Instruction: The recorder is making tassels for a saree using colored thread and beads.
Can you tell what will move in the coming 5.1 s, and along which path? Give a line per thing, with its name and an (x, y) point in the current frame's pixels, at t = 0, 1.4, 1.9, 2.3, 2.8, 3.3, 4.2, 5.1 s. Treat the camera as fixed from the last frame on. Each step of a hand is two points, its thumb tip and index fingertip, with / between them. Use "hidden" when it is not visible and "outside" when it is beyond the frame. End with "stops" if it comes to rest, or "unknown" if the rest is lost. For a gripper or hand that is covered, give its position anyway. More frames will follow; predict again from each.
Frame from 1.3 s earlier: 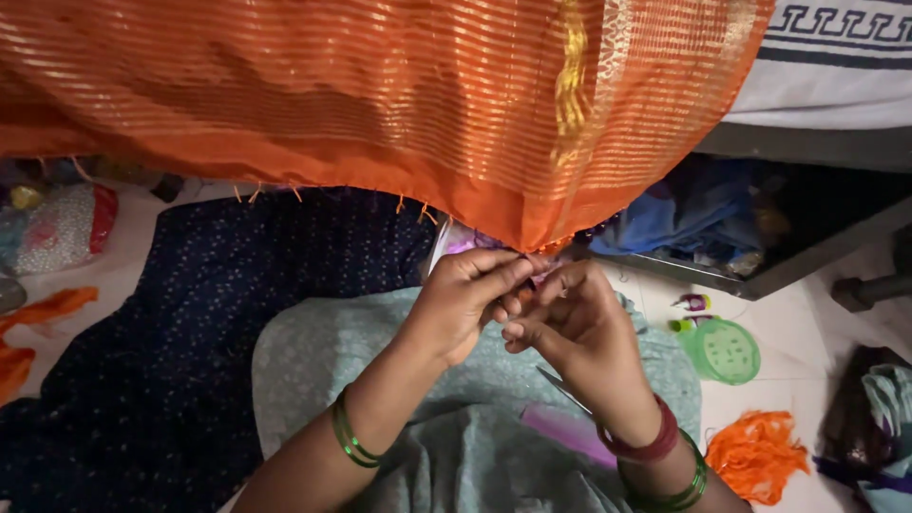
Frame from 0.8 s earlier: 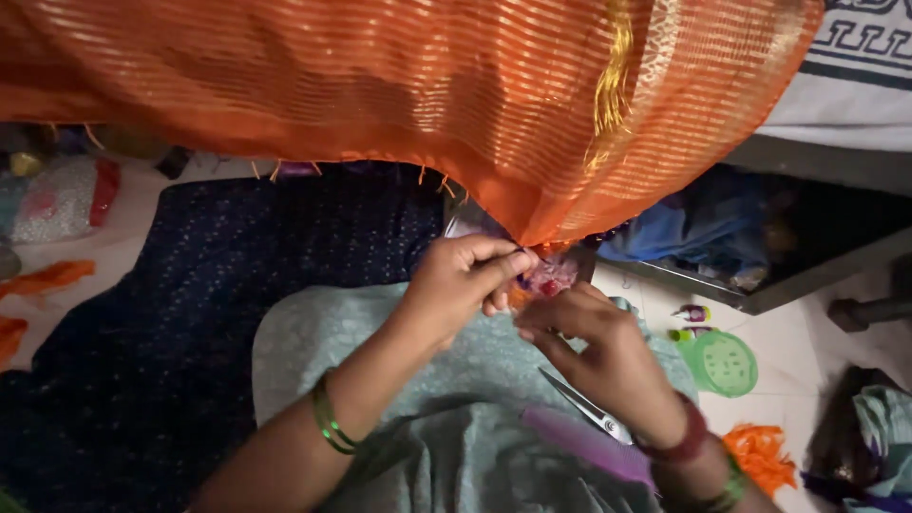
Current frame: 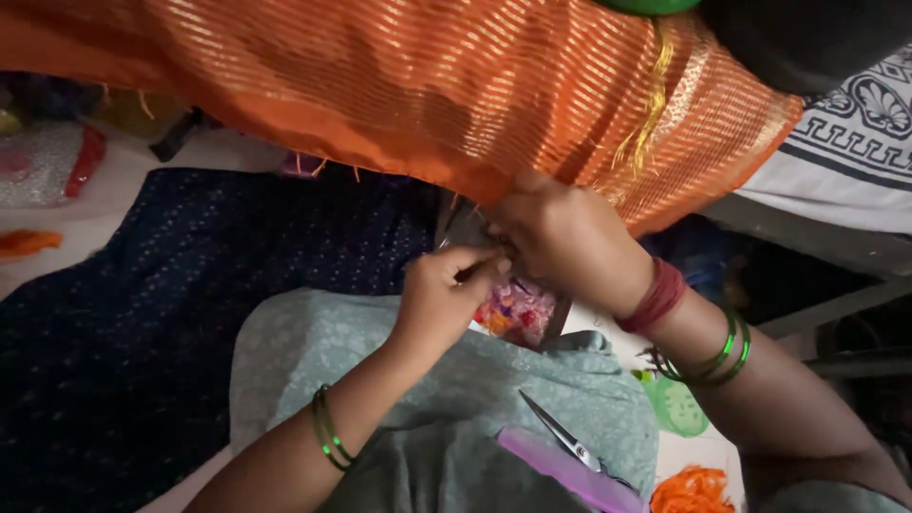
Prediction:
purple thread bundle: hidden (493, 250) (509, 276) (515, 278) (521, 279) (513, 292) (527, 277) (537, 295)
orange saree with gold stripes: (442, 93) (445, 90) (459, 103) (458, 103) (460, 109) (467, 117) (475, 112) (463, 117)
left hand: (503, 267)/(505, 252) (499, 278)/(498, 265) (498, 283)/(500, 271) (494, 287)/(495, 279) (513, 286)/(509, 277) (502, 269)/(502, 271) (528, 297)/(527, 293) (521, 294)/(522, 284)
right hand: (502, 249)/(496, 226) (501, 248)/(490, 240) (541, 332)/(535, 306) (507, 255)/(502, 254) (539, 277)/(531, 279) (536, 279)/(526, 280) (554, 320)/(550, 298) (554, 297)/(556, 279)

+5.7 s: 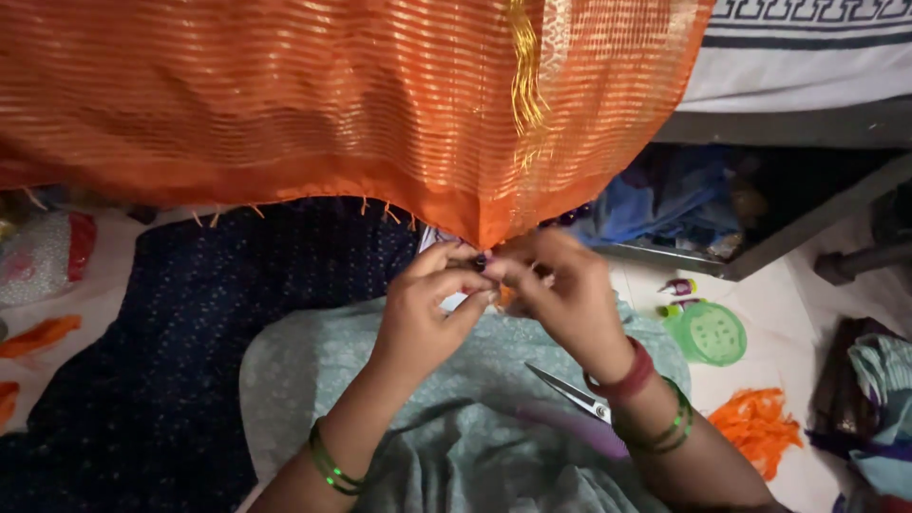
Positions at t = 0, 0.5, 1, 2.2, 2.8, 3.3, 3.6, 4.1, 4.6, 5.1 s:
black-handled metal scissors: (593, 406) (593, 406) (593, 406) (593, 406) (593, 406) (598, 413) (599, 415) (601, 417) (643, 364) (612, 336)
purple thread bundle: (480, 265) (486, 272) (477, 293) hidden (492, 273) (480, 267) (475, 257) (455, 197) (446, 212) (434, 247)
orange saree with gold stripes: (368, 107) (375, 104) (370, 108) (370, 115) (368, 110) (367, 102) (358, 105) (345, 99) (356, 124) (321, 120)
left hand: (489, 293)/(482, 277) (462, 276)/(468, 262) (455, 253)/(450, 256) (476, 277)/(466, 264) (475, 263)/(469, 266) (466, 280)/(461, 282) (473, 281)/(469, 282) (463, 213)/(457, 212) (447, 225)/(441, 224) (443, 225)/(437, 227)
right hand: (500, 268)/(503, 264) (505, 280)/(501, 271) (530, 286)/(500, 273) (486, 273)/(483, 251) (534, 265)/(540, 262) (504, 288)/(507, 285) (527, 350)/(527, 341) (655, 492)/(653, 454) (710, 439)/(700, 387) (636, 413)/(634, 400)

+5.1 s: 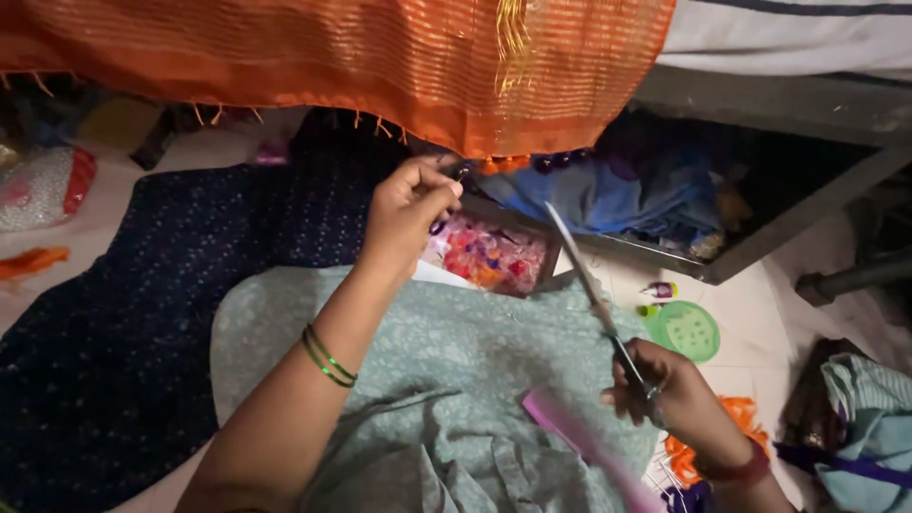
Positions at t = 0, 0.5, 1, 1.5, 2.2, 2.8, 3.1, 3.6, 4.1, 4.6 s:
black-handled metal scissors: (604, 316) (536, 281) (552, 286) (573, 301) (550, 225) (493, 197) (503, 204) (521, 377) (534, 364) (534, 364)
purple thread bundle: (443, 209) (451, 193) (457, 188) (466, 187) (460, 176) (453, 195) (454, 200) (465, 236) (501, 237) (445, 185)
orange saree with gold stripes: (349, 64) (356, 46) (353, 43) (365, 42) (355, 35) (356, 33) (351, 29) (357, 40) stops
left hand: (454, 188)/(448, 190) (444, 195)/(435, 204) (450, 195)/(443, 203) (457, 164)/(464, 158) (461, 186)/(467, 185) (458, 194)/(461, 196) (452, 188)/(456, 193) (471, 215)/(484, 223) (492, 208)/(506, 211) (466, 176)/(443, 138)
right hand: (619, 393)/(618, 381) (561, 344)/(570, 348) (560, 346)/(576, 344) (572, 359)/(591, 350) (576, 300)/(608, 268) (568, 253)/(560, 219) (550, 270)/(569, 247) (589, 408)/(577, 384) (534, 275)/(508, 271) (552, 227)/(573, 214)

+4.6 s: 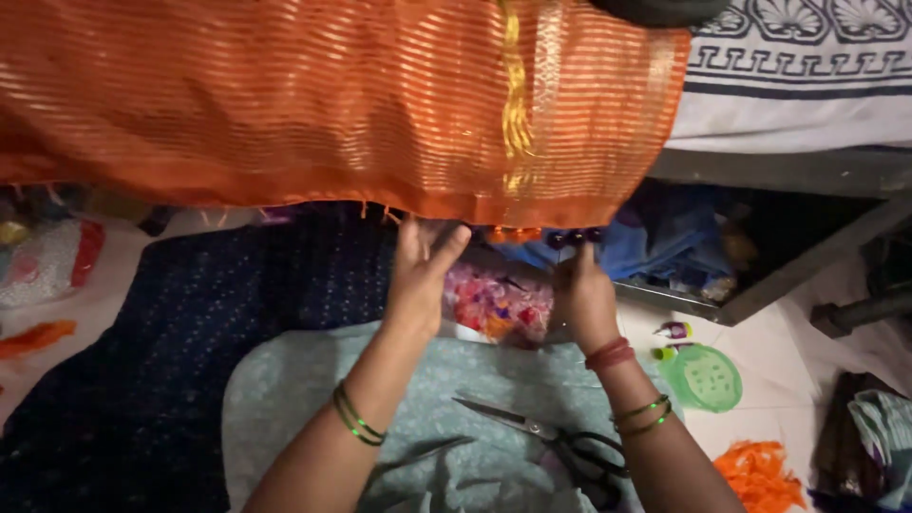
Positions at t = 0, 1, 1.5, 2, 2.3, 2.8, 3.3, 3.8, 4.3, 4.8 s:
purple thread bundle: (445, 239) (473, 266) (478, 271) (483, 272) (481, 273) (493, 275) (497, 296) (511, 270) (524, 255) (482, 302)
orange saree with gold stripes: (356, 107) (388, 123) (392, 122) (392, 124) (393, 124) (381, 124) (376, 126) (369, 129) (376, 125) (378, 137)
left hand: (464, 230)/(440, 194) (481, 271)/(477, 271) (483, 278)/(477, 283) (483, 279)/(480, 285) (484, 283)/(481, 291) (485, 278)/(481, 274) (501, 256)/(527, 266) (507, 262)/(518, 275) (497, 270)/(507, 281) (472, 292)/(484, 294)
right hand: (553, 268)/(574, 254) (521, 271)/(503, 257) (523, 268)/(508, 254) (520, 265)/(507, 255) (511, 270)/(504, 261) (519, 271)/(512, 261) (534, 265)/(531, 256) (547, 242)/(552, 238) (591, 223)/(599, 219) (480, 373)/(487, 356)

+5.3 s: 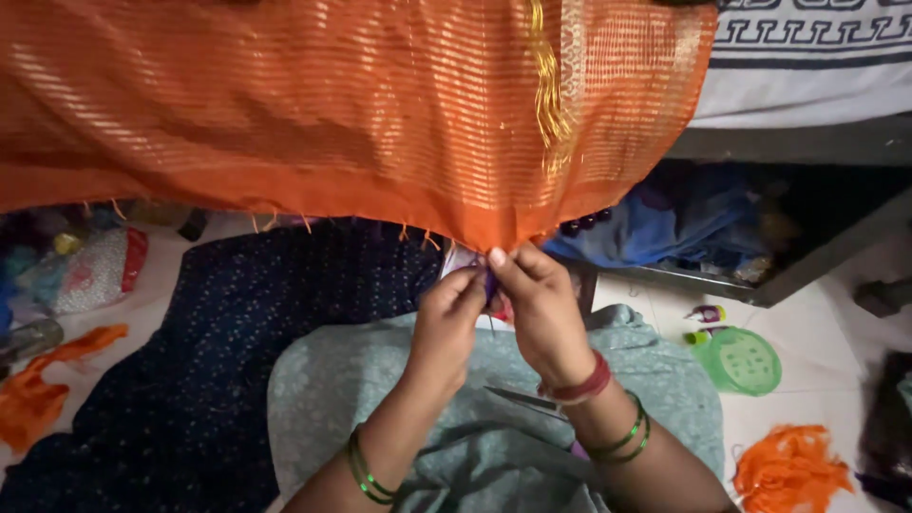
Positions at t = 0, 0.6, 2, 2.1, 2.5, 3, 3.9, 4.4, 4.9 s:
purple thread bundle: (490, 284) (493, 277) (490, 268) (482, 264) (495, 265) (497, 267) (488, 262) (479, 266) (481, 289)
orange saree with gold stripes: (378, 117) (365, 98) (352, 88) (356, 90) (368, 100) (382, 105) (380, 106) (387, 105) (367, 101)
left hand: (484, 279)/(494, 277) (487, 263)/(502, 266) (475, 254)/(488, 258) (464, 247)/(479, 249) (481, 245)/(497, 249) (483, 245)/(500, 250) (471, 242)/(488, 244) (470, 245)/(485, 247) (485, 273)/(493, 271)
right hand: (499, 253)/(492, 273) (521, 276)/(517, 270) (504, 332)/(504, 329) (584, 315)/(571, 311) (573, 272)/(558, 261) (526, 318)/(520, 269) (585, 304)/(578, 266) (563, 330)/(556, 321) (518, 261)/(503, 247)

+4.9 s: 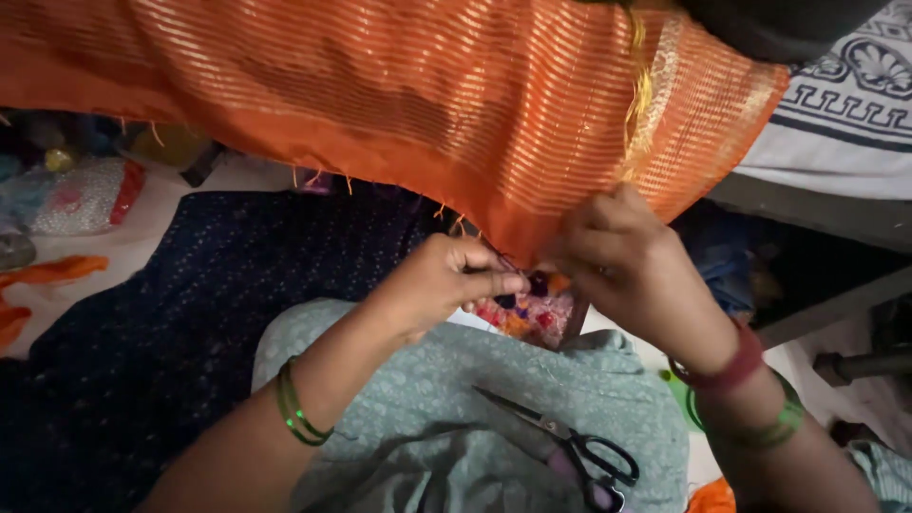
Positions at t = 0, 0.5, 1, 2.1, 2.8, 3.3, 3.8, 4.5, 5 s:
purple thread bundle: (507, 296) (489, 256) (504, 272) hidden (485, 262) (502, 270) stops
left hand: (515, 282)/(521, 281) (489, 264)/(494, 255) (491, 274)/(492, 268) (486, 273)/(490, 268) (487, 283)/(489, 272) (502, 282)/(493, 276) (500, 273)/(492, 268) (507, 284)/(503, 279) (499, 283)/(497, 280)
right hand: (558, 274)/(548, 258) (483, 245)/(474, 232) (514, 241)/(517, 227) (508, 284)/(498, 259) (497, 249)/(501, 250) (519, 269)/(513, 271) (517, 267)/(510, 269) (530, 272)/(534, 265) (536, 284)/(524, 256)

